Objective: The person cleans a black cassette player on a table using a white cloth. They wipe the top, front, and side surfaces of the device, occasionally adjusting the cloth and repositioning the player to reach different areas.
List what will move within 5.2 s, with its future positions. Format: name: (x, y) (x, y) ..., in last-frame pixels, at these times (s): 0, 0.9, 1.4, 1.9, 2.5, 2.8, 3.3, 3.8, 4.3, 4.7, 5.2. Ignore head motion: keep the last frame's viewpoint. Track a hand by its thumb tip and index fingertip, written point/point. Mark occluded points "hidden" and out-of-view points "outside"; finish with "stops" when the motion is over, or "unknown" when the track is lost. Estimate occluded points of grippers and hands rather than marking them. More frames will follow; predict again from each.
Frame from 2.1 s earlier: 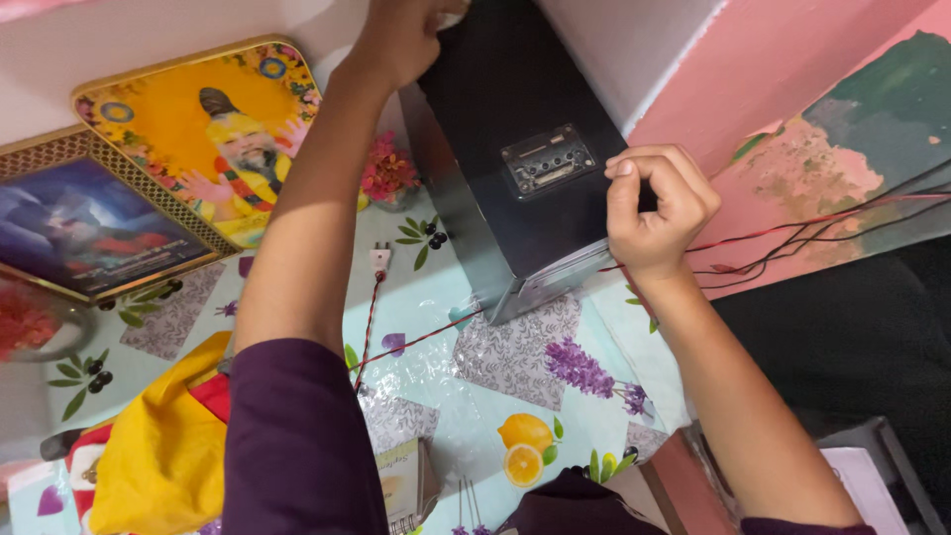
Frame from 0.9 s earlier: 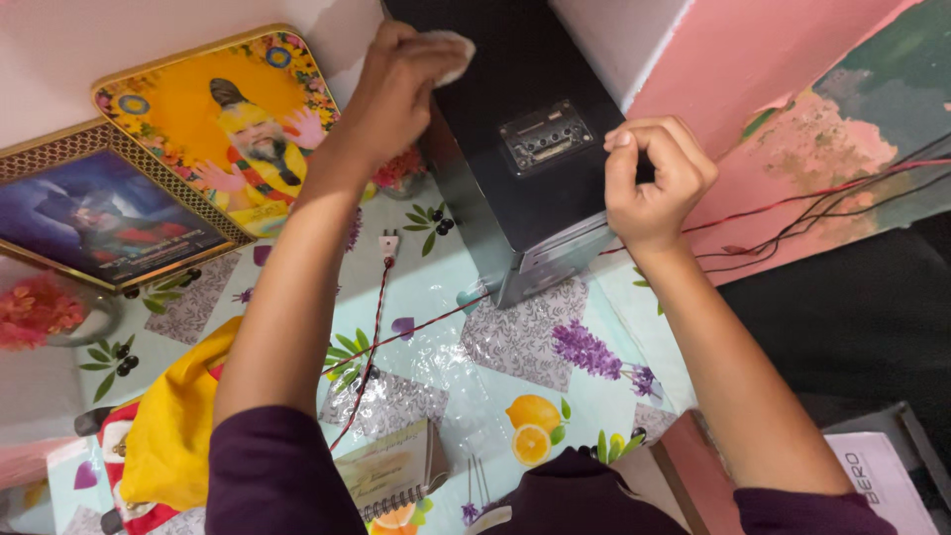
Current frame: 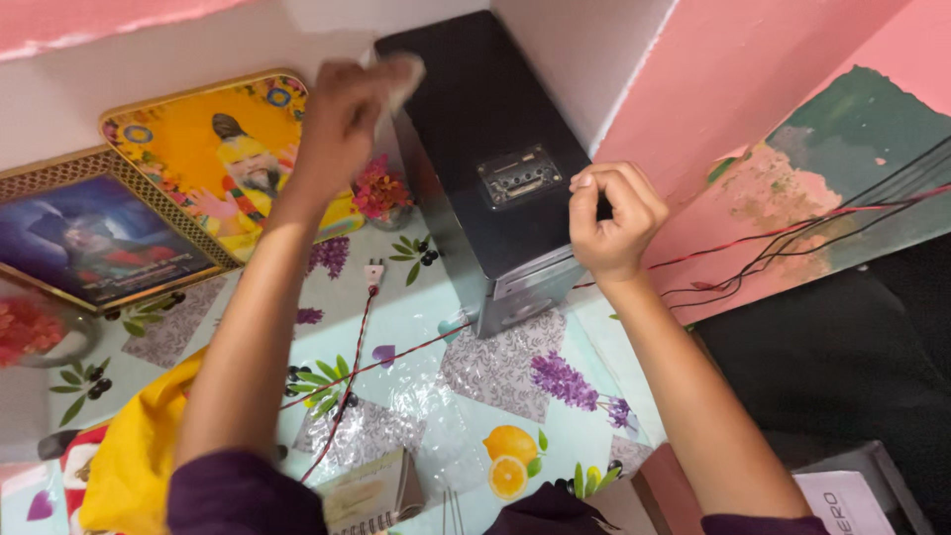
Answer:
white cloth: (401, 77) (416, 113) (378, 43) (401, 144) (568, 379) (680, 298) (565, 151) (560, 156) (552, 220) (458, 255) (487, 353)
left hand: (375, 105)/(405, 73) (391, 143)/(432, 119) (363, 81)/(389, 45) (381, 129)/(383, 99) (555, 378)/(556, 356) (539, 315)/(476, 256) (560, 263)/(434, 197) (558, 265)/(427, 198) (560, 267)/(420, 205) (514, 244)/(410, 220) (496, 376)/(463, 307)
right hand: (590, 175)/(585, 189) (588, 171)/(582, 185) (589, 161)/(582, 173) (593, 164)/(587, 172) (580, 400)/(574, 339) (668, 290)/(685, 261) (573, 154)/(558, 135) (581, 163)/(548, 142) (569, 230)/(546, 209) (475, 280)/(455, 247) (509, 402)/(492, 317)

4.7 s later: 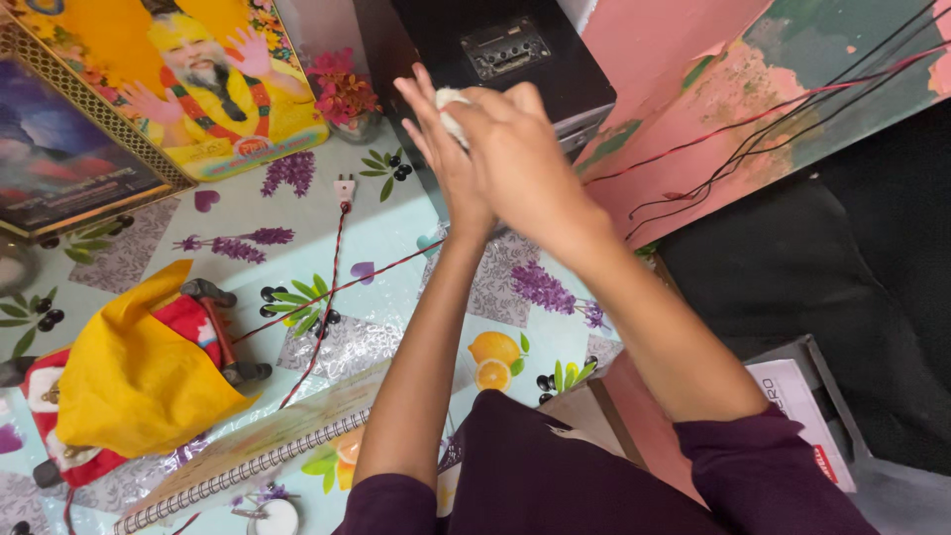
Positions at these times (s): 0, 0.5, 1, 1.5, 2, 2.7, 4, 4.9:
white cloth: (452, 114) (487, 204) (474, 135) (439, 76) outside outside (493, 5) outside
left hand: (505, 116)/(397, 85) (494, 233)/(459, 166) (461, 185)/(509, 139) (427, 131)/(474, 70) (370, 13)/outside outside (479, 24)/(501, 8) outside
right hand: (469, 142)/(448, 106) (515, 235)/(492, 165) (575, 276)/(524, 250) (587, 159)/(596, 120) (535, 158)/(563, 101) (537, 156)/(570, 106) (537, 171)/(568, 122) (532, 171)/(553, 121)

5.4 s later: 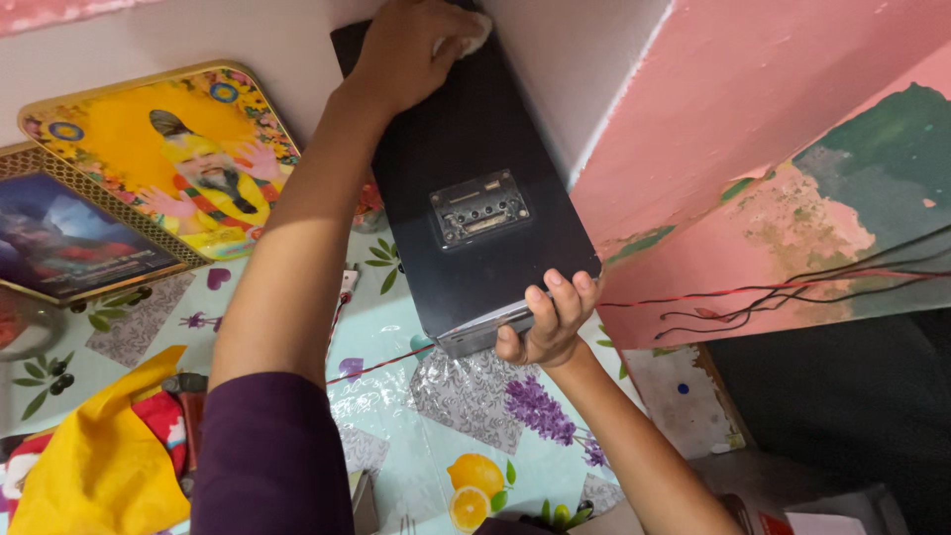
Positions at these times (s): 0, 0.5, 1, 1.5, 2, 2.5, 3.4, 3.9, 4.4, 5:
white cloth: (471, 34) outside (476, 147) (468, 145) (422, 33) (412, 45) (407, 125) (389, 112) (370, 99) (396, 188)
left hand: (462, 45)/(478, 29) (436, 13)/(440, 5) (446, 155)/(482, 136) (441, 162)/(477, 142) (398, 43)/(415, 39) (394, 50)/(407, 33) (382, 137)/(413, 117) unknown
right hand: (507, 332)/(532, 288) (505, 324)/(531, 280) (507, 322)/(536, 278) (508, 326)/(535, 283) (510, 321)/(540, 279) (509, 321)/(538, 278) (513, 327)/(542, 285) (514, 322)/(544, 280) stops

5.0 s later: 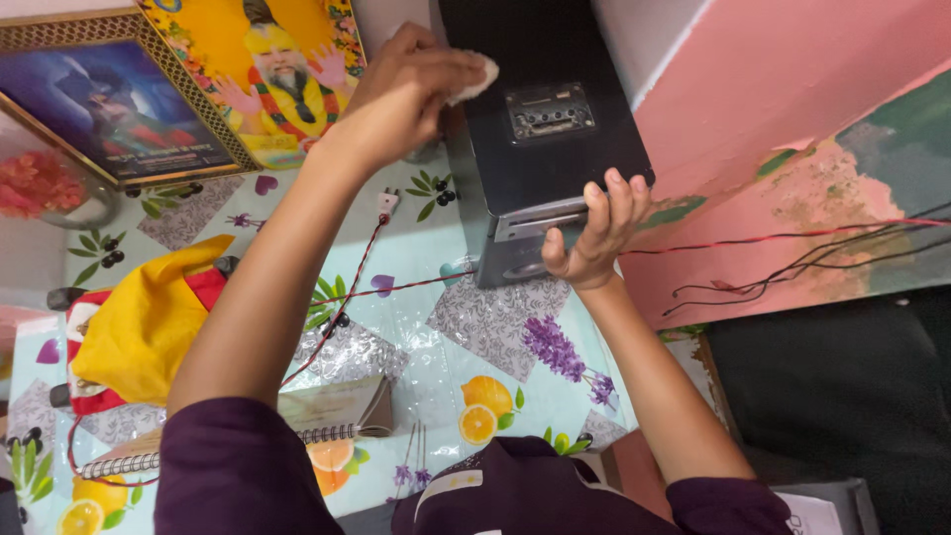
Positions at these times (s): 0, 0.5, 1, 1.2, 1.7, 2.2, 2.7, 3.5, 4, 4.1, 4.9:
white cloth: (474, 77) (468, 65) (462, 52) (459, 46) (647, 379) (676, 202) (523, 60) (567, 58) (598, 71) (601, 80) (599, 142)
right hand: (555, 229)/(592, 186) (556, 232)/(595, 190) (555, 227)/(594, 186) (553, 226)/(593, 179) (643, 381)/(659, 315) (687, 204)/(670, 169) (526, 63)/(508, 57) (565, 50)/(559, 47) (621, 83)/(598, 71) (629, 92)/(601, 77) (609, 164)/(595, 132)

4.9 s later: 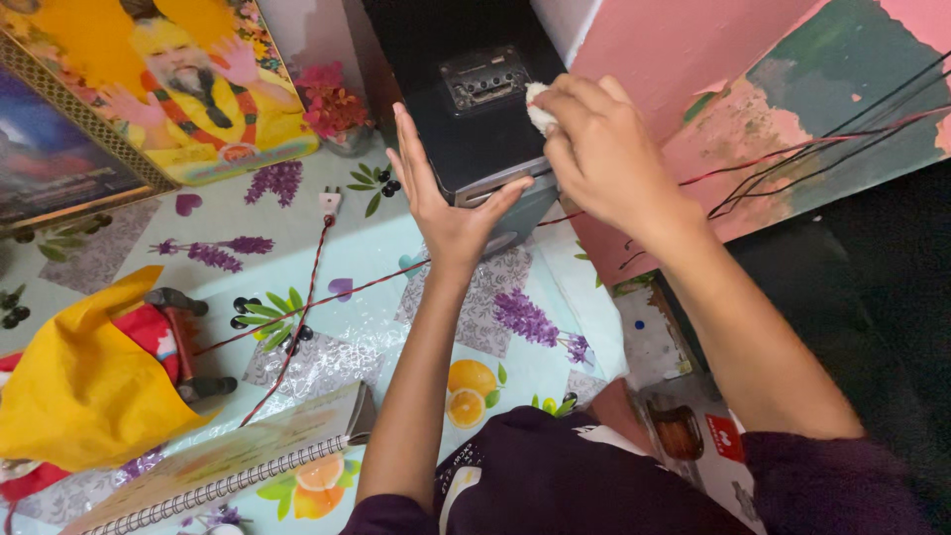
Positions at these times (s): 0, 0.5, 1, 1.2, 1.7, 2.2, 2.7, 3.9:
white cloth: (542, 110) (448, 131) (507, 68) (561, 45) (560, 88) (442, 138) (430, 239) (415, 96)
left hand: (531, 185)/(400, 112) (482, 166)/(398, 128) (516, 186)/(412, 129) (531, 186)/(400, 123) (533, 185)/(400, 120) (482, 170)/(403, 127) (401, 270)/(365, 214) (387, 126)/(425, 86)
right hand: (556, 130)/(537, 100) (456, 168)/(449, 120) (528, 104)/(501, 67) (586, 56)/(557, 32) (569, 91)/(548, 70) (466, 163)/(446, 133) (441, 254)/(419, 210) (569, 334)/(549, 325)

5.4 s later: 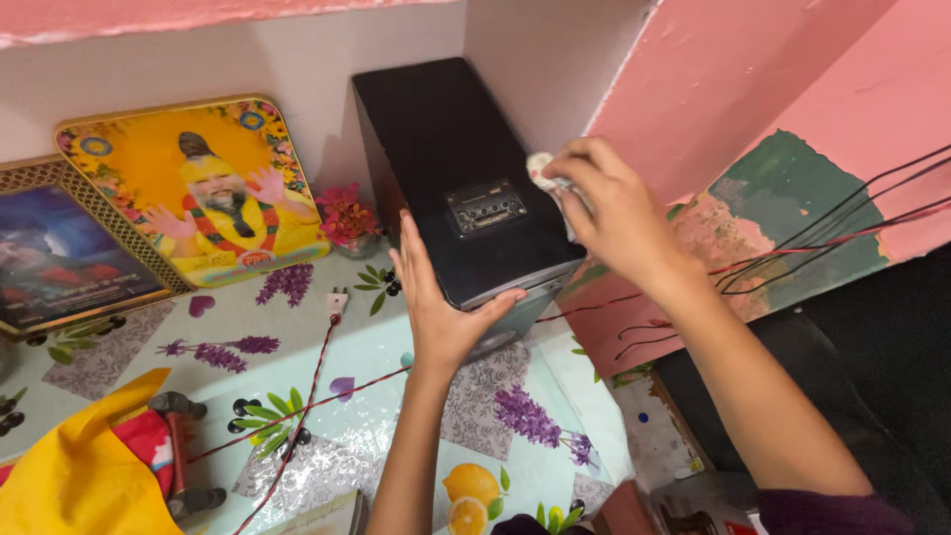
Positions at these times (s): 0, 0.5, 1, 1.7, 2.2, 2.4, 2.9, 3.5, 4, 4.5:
white cloth: (548, 178) (509, 171) (540, 243) (414, 275) (501, 473) (508, 530) outside outside outside outside
left hand: (524, 295)/(406, 215) (521, 296)/(404, 218) (523, 302)/(402, 228) (483, 293)/(420, 254) (471, 449)/(489, 413) (503, 497)/(518, 468) outside outside outside outside/(421, 442)
right hand: (558, 196)/(550, 174) (543, 188)/(506, 169) (554, 247)/(533, 236) (418, 313)/(417, 275) (512, 479)/(490, 445) outside/(508, 499) outside outside outside outside

